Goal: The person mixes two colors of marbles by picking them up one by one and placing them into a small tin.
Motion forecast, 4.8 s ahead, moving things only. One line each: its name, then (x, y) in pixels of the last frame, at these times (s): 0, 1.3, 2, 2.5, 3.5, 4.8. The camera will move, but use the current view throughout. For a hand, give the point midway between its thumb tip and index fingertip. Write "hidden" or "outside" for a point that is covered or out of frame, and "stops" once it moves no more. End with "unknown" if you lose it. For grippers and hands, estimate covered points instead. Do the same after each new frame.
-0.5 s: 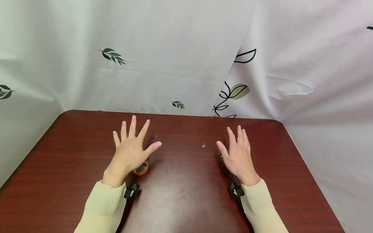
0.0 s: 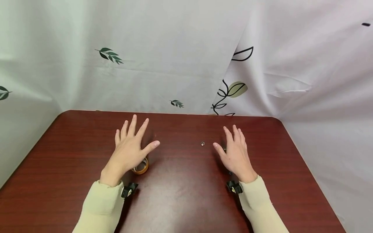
small round orange tin: (140, 166) (140, 166) (139, 164) (139, 165) (153, 159) (167, 151)
small shiny silver marble: (202, 144) (202, 144) (203, 143) (203, 143) hidden (183, 144)
left hand: (149, 131) (143, 159) (142, 165) (140, 168) (153, 162) (165, 154)
right hand: (218, 136) (199, 140) (199, 142) (199, 144) (199, 145) (178, 146)

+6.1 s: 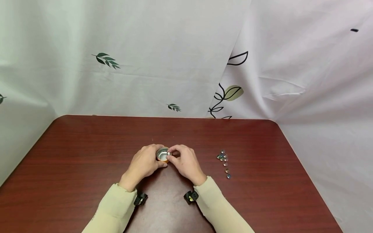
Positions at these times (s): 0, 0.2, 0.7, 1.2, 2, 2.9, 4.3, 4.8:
right hand: (164, 156) (164, 156) (163, 157) (163, 157) (165, 153) (185, 151) (228, 180) (228, 179)

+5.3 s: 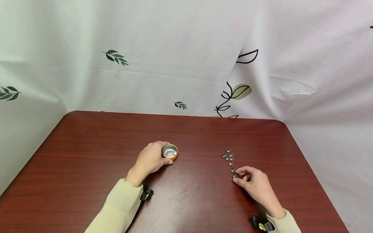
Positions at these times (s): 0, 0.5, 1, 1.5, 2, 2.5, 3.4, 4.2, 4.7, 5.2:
small shiny bluish marble: (234, 175) (234, 175) (234, 175) (234, 174) (235, 175) (234, 173) (225, 167) (211, 161) (201, 159) (193, 157)
right hand: (234, 179) (234, 179) (234, 179) (235, 180) (235, 179) (234, 177) (224, 171) (209, 165) (199, 164) (191, 161)

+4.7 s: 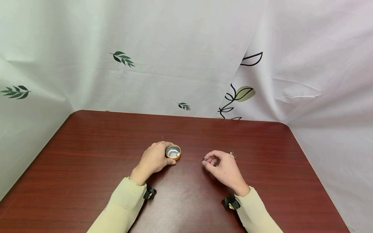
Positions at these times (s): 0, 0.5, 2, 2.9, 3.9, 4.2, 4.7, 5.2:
small shiny bluish marble: (204, 159) (197, 157) (176, 152) (174, 152) (174, 154) hidden hidden hidden
right hand: (202, 164) (194, 161) (171, 155) (170, 157) (181, 158) (187, 160) (198, 163) (210, 166)

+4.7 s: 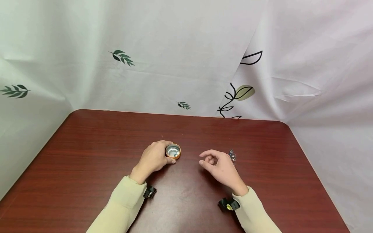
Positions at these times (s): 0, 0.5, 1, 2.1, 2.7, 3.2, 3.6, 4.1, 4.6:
right hand: (198, 162) (209, 165) (222, 168) (234, 174) stops

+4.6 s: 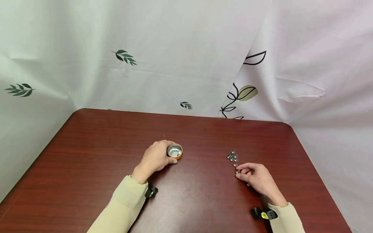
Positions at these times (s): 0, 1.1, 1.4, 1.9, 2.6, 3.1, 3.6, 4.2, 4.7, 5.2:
small shiny gold marble: (238, 172) (230, 166) (226, 164) (220, 161) (209, 159) (201, 158) (192, 154) (182, 152) (177, 153) (173, 152)
right hand: (235, 175) (227, 170) (224, 168) (217, 166) (205, 164) (197, 162) (187, 158) (176, 156) (172, 156) (172, 157)

